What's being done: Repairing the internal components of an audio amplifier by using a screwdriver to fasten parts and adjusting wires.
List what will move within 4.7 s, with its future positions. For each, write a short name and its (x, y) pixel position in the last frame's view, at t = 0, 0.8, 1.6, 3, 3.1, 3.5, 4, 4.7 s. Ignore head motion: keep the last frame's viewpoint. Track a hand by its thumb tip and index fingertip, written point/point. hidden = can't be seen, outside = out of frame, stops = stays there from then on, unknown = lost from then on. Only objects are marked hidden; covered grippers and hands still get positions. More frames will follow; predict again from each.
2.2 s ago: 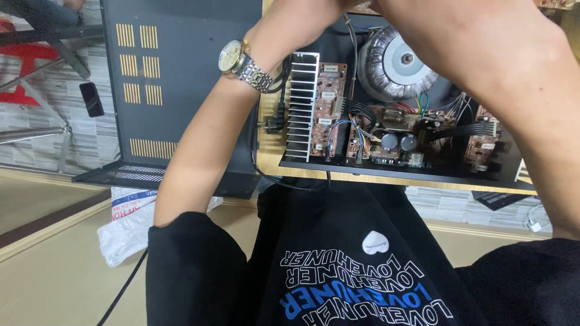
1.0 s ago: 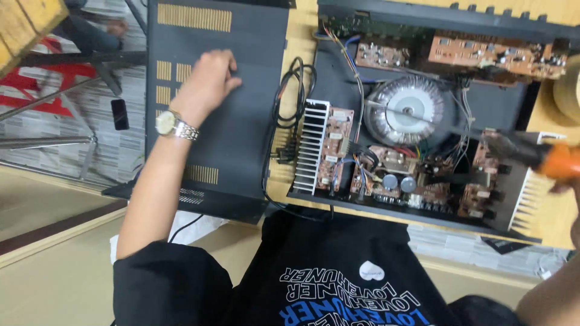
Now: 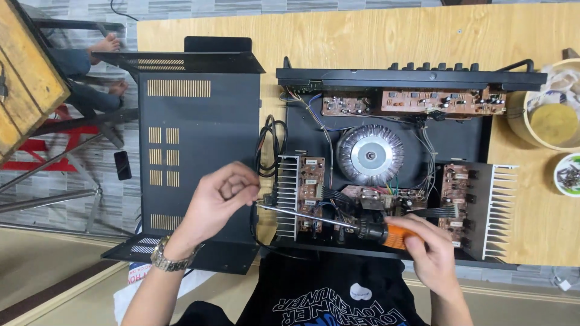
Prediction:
orange and black screwdriver: (367, 228) (369, 226) (383, 143) (363, 121) (362, 120) (361, 121) (361, 123) (352, 124)
left hand: (257, 191)/(258, 186) (255, 200)/(258, 197) (349, 179)/(365, 170) (349, 144)/(344, 141) (346, 144)/(343, 141) (344, 150)/(338, 146) (340, 155)/(338, 147) (334, 155)/(336, 148)
right hand: (407, 238)/(387, 220) (410, 232)/(389, 220) (390, 170)/(395, 151) (367, 148)/(371, 132) (364, 149)/(367, 133) (360, 150)/(365, 130) (360, 153)/(366, 132) (353, 150)/(356, 130)

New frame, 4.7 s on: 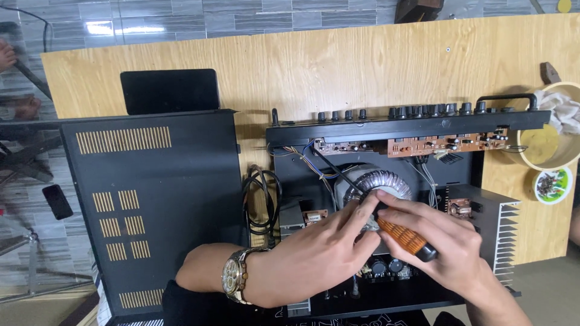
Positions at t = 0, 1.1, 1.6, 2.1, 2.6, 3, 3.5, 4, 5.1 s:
orange and black screwdriver: (373, 205) (373, 189) (368, 192) (359, 188) stops
left hand: (358, 245)/(361, 240) (391, 292)/(402, 262) (406, 298)/(416, 270) (399, 289)/(411, 256) (398, 292)/(402, 262) (397, 289)/(400, 263) (397, 290)/(411, 254) (396, 292)/(399, 264) (399, 289)/(393, 271)
right hand: (379, 237)/(381, 215) (385, 218)/(388, 200) (376, 228)/(378, 205) (366, 217)/(370, 199) (363, 217)/(367, 200) (364, 217)/(367, 200) (365, 214)/(371, 201) stops

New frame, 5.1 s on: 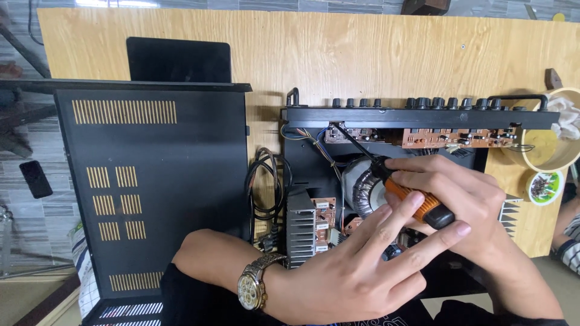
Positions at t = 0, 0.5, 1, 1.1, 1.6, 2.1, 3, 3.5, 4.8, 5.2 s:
orange and black screwdriver: (385, 172) (381, 173) (383, 174) (382, 173) (383, 173) (385, 174) (383, 174) (381, 175) (382, 174) (411, 192)
left hand: (426, 271)/(415, 255) (426, 272)/(425, 245) (427, 272)/(442, 233) (427, 274)/(440, 234) (427, 273)/(435, 240) (426, 272)/(441, 234) (427, 275)/(436, 237) (425, 273)/(432, 241) (425, 274)/(425, 250) (447, 311)/(472, 286)
right hand: (389, 198)/(397, 184) (389, 201)/(392, 184) (391, 204)/(396, 187) (390, 202)/(396, 186) (389, 202)/(395, 186) (391, 201)/(397, 187) (391, 202)/(396, 188) (388, 203)/(392, 186) (388, 199)/(393, 186) (427, 232)/(428, 204)

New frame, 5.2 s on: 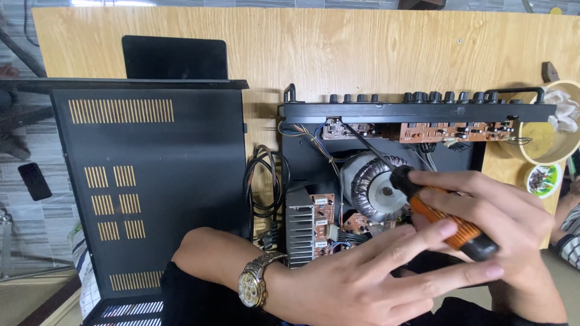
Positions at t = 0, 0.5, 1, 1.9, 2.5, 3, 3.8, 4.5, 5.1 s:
orange and black screwdriver: (408, 184) (407, 190) (392, 187) (390, 185) (390, 188) (391, 192) (391, 189) (392, 195) (389, 197)
left hand: (444, 301)/(469, 276) (441, 306)/(447, 275) (434, 302)/(410, 284) (429, 299)/(408, 290) (428, 297)/(409, 289) (435, 302)/(444, 261) (430, 300)/(410, 291) (438, 309)/(448, 266) (435, 311)/(446, 267)
right hand: (423, 223)/(424, 195) (417, 219)/(425, 207) (399, 210)/(404, 205) (396, 207)/(399, 204) (396, 208)/(402, 206) (398, 210)/(404, 211) (397, 211)/(401, 208) (401, 214)/(404, 215) (397, 217)/(403, 217)

